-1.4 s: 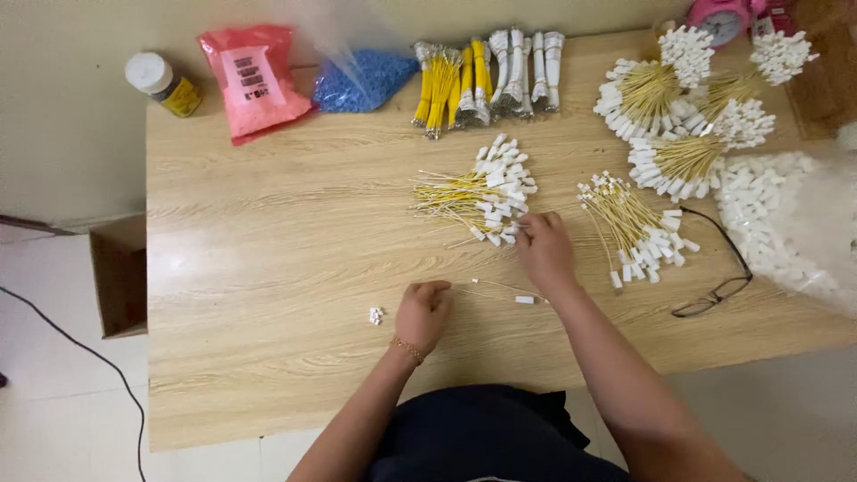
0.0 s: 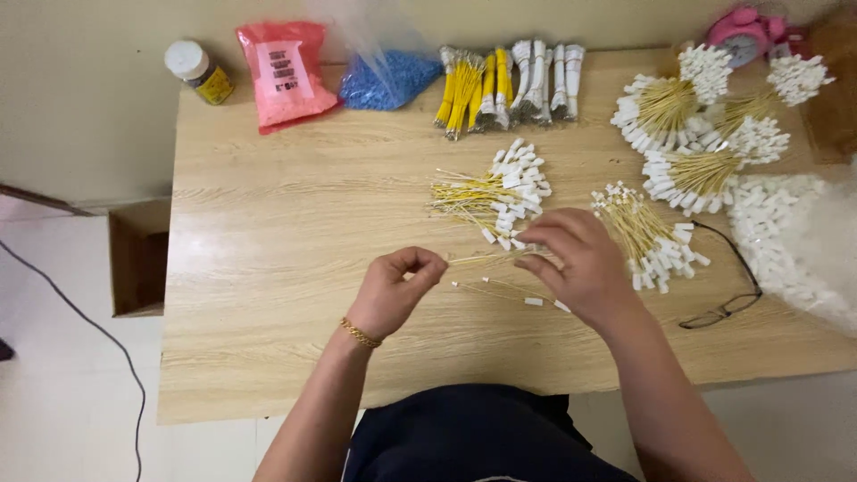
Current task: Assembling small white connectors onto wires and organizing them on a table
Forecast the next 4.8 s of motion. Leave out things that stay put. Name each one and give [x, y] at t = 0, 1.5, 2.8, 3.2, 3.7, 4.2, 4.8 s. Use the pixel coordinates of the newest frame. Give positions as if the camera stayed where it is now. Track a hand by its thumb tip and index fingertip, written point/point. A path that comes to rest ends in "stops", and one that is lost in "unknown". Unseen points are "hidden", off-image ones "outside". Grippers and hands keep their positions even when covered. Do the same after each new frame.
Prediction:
yellow and white wire with white plug: [482, 258] [511, 270] [514, 269] [508, 273] [519, 266] [525, 261] [527, 263]
left hand: [443, 266]/[445, 265] [454, 260]/[458, 248] [458, 266]/[465, 260] stops
right hand: [518, 255]/[524, 238] [485, 265]/[489, 267] [493, 261]/[490, 273] [478, 266]/[474, 267] [482, 262]/[486, 268] [490, 263]/[488, 272] [492, 261]/[492, 271]

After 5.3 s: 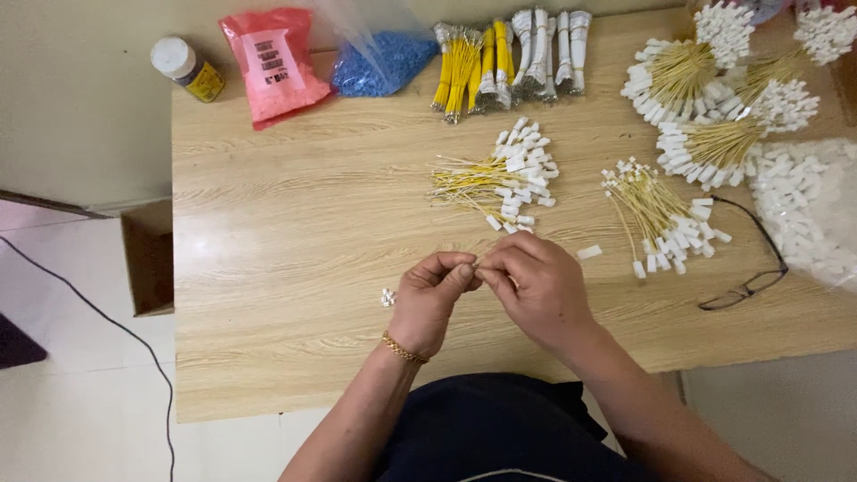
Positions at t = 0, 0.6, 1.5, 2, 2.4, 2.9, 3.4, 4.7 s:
yellow and white wire with white plug: [470, 208] [471, 207] [479, 247] [490, 247] [479, 256] [490, 269] [502, 267] [511, 265]
left hand: [468, 267]/[471, 259] [464, 290]/[462, 283] [501, 244]/[506, 239] [464, 254]/[472, 253] [463, 259]/[462, 259] [436, 275]/[434, 275] [397, 309]/[394, 300] [446, 250]/[461, 246]
right hand: [482, 264]/[488, 270] [490, 243]/[496, 230] [521, 242]/[516, 250] [541, 237]/[540, 249] [491, 252]/[484, 245] [448, 259]/[451, 267] [468, 263]/[469, 262] [480, 262]/[481, 268]

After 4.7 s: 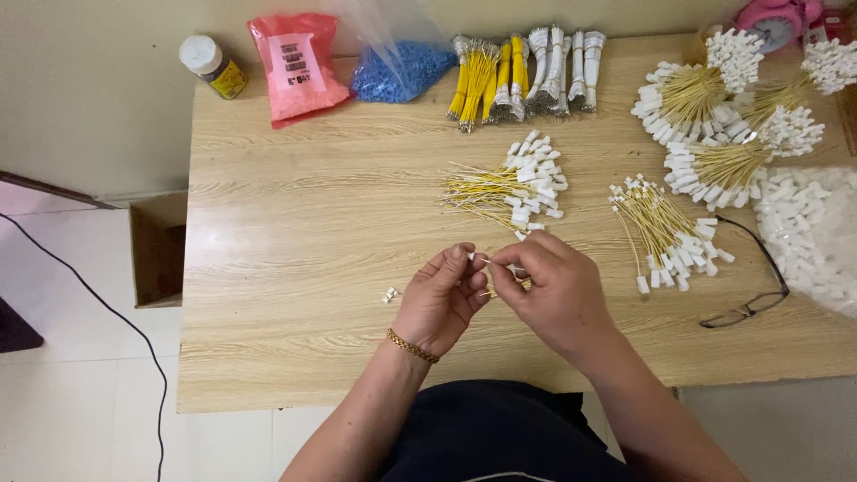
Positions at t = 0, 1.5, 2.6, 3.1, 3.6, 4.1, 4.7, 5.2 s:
yellow and white wire with white plug: [522, 270] [533, 266] [536, 260] [539, 261] [539, 264] [530, 280] stops
yellow and white wire with white plug: hidden hidden hidden hidden hidden [496, 221] [503, 221] [504, 242]
small white connector: [471, 256] [484, 259] [483, 262] [484, 263] [490, 265] [487, 275] stops
left hand: [459, 252]/[473, 249] [477, 251]/[484, 265] [474, 250]/[473, 252] [473, 252]/[474, 253] [481, 253]/[478, 255] [446, 273]/[449, 277] [458, 259]/[462, 251] [523, 253]/[525, 248]
right hand: [494, 264]/[496, 269] [498, 258]/[499, 264] [504, 258]/[506, 269] [502, 261]/[509, 272] [502, 259]/[511, 272] [497, 279]/[504, 278] [526, 238]/[532, 232] [550, 247]/[542, 247]

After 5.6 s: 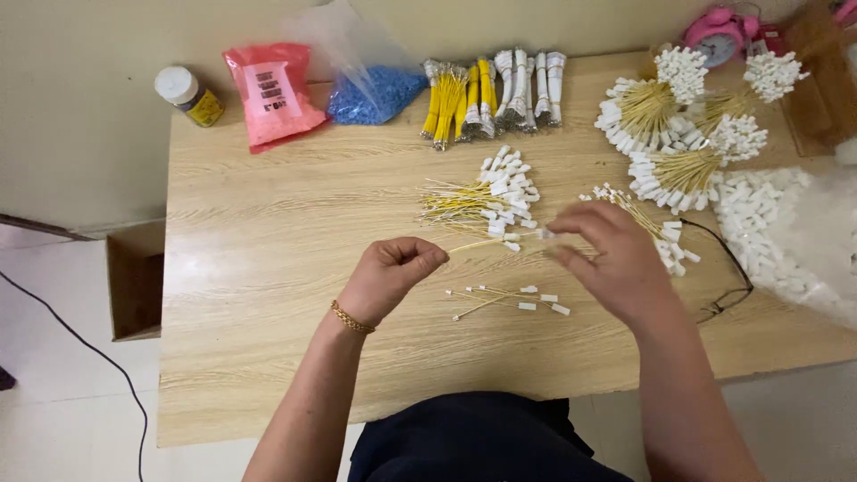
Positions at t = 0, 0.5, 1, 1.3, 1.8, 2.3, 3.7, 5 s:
yellow and white wire with white plug: [479, 242] [505, 264] [506, 266] [506, 266] [510, 262] [500, 278] [504, 278] [504, 263]
small white connector: hidden hidden hidden [457, 260] [434, 267] [445, 261] [458, 269] [456, 264]
left hand: [442, 254]/[444, 256] [464, 262]/[460, 267] [467, 265]/[464, 268] [465, 266]/[464, 268] [434, 270]/[436, 254] [439, 263]/[446, 252] [450, 271]/[459, 262] [448, 265]/[457, 257]
right hand: [555, 249]/[552, 229] [482, 257]/[479, 262] [476, 263]/[478, 269] [474, 264]/[476, 267] [483, 255]/[486, 254] [467, 275]/[471, 274] [477, 272]/[481, 276] [474, 265]/[479, 271]

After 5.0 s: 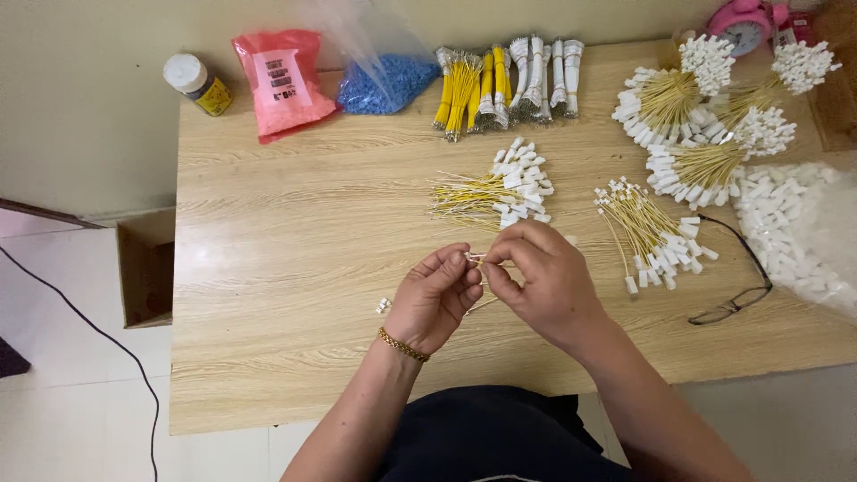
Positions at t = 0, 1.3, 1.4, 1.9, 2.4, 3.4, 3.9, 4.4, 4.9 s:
yellow and white wire with white plug: [517, 256] [494, 274] [494, 274] [494, 274] [494, 274] hidden hidden hidden hidden
yellow and white wire with white plug: hidden [491, 229] [493, 231] [503, 226] [497, 252] [509, 266] [508, 261] [518, 264] [525, 263]
small white connector: hidden hidden hidden hidden hidden [387, 303] [447, 256] [471, 254] [475, 259]
left hand: [459, 257]/[468, 248] [457, 287]/[455, 280] [450, 283]/[450, 276] [474, 254]/[465, 223] [467, 265]/[469, 263] [395, 309]/[389, 299] [444, 256]/[439, 248] [464, 255]/[471, 246] [467, 259]/[473, 251]
right hand: [486, 257]/[492, 264] [520, 257]/[525, 244] [521, 253]/[527, 241] [531, 239]/[533, 227] [549, 257]/[547, 259] [485, 260]/[483, 261] [479, 259]/[477, 252] [496, 256]/[498, 260] [504, 256]/[502, 268]

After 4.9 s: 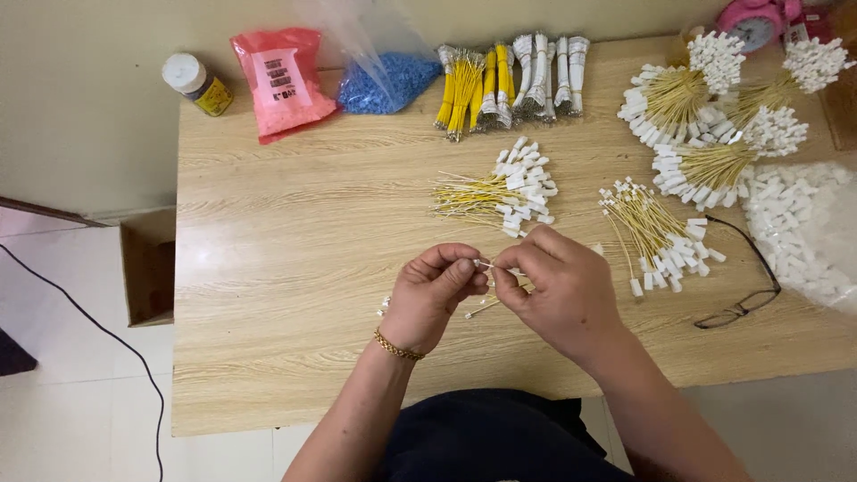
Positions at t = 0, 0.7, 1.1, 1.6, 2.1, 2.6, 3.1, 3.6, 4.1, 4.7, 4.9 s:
yellow and white wire with white plug: [528, 268] [524, 261] [523, 268] [524, 270] [527, 274] [527, 286] [498, 281] hidden hidden hidden hidden
yellow and white wire with white plug: hidden hidden hidden hidden hidden [495, 225] [492, 227] [497, 256] [490, 249] [511, 268] [510, 270]
small white connector: [477, 262] [470, 255] [472, 259] [476, 262] [481, 264] [481, 281] hidden hidden hidden hidden hidden
left hand: [469, 262]/[474, 254] [464, 255]/[468, 249] [465, 259]/[470, 254] [469, 262]/[473, 255] [473, 265]/[476, 257] [473, 277]/[474, 272] [452, 296]/[454, 286] [508, 258]/[499, 223] [443, 259]/[446, 258] [391, 298]/[383, 283] [392, 304]/[381, 296]
right hand: [505, 261]/[503, 274] [499, 269]/[489, 264] [493, 271]/[495, 269] [498, 263]/[504, 270] [495, 258]/[502, 273] [487, 276]/[492, 279] [518, 241]/[523, 230] [515, 252]/[517, 234] [529, 258]/[530, 232] [485, 266]/[481, 258] [485, 272]/[484, 264]

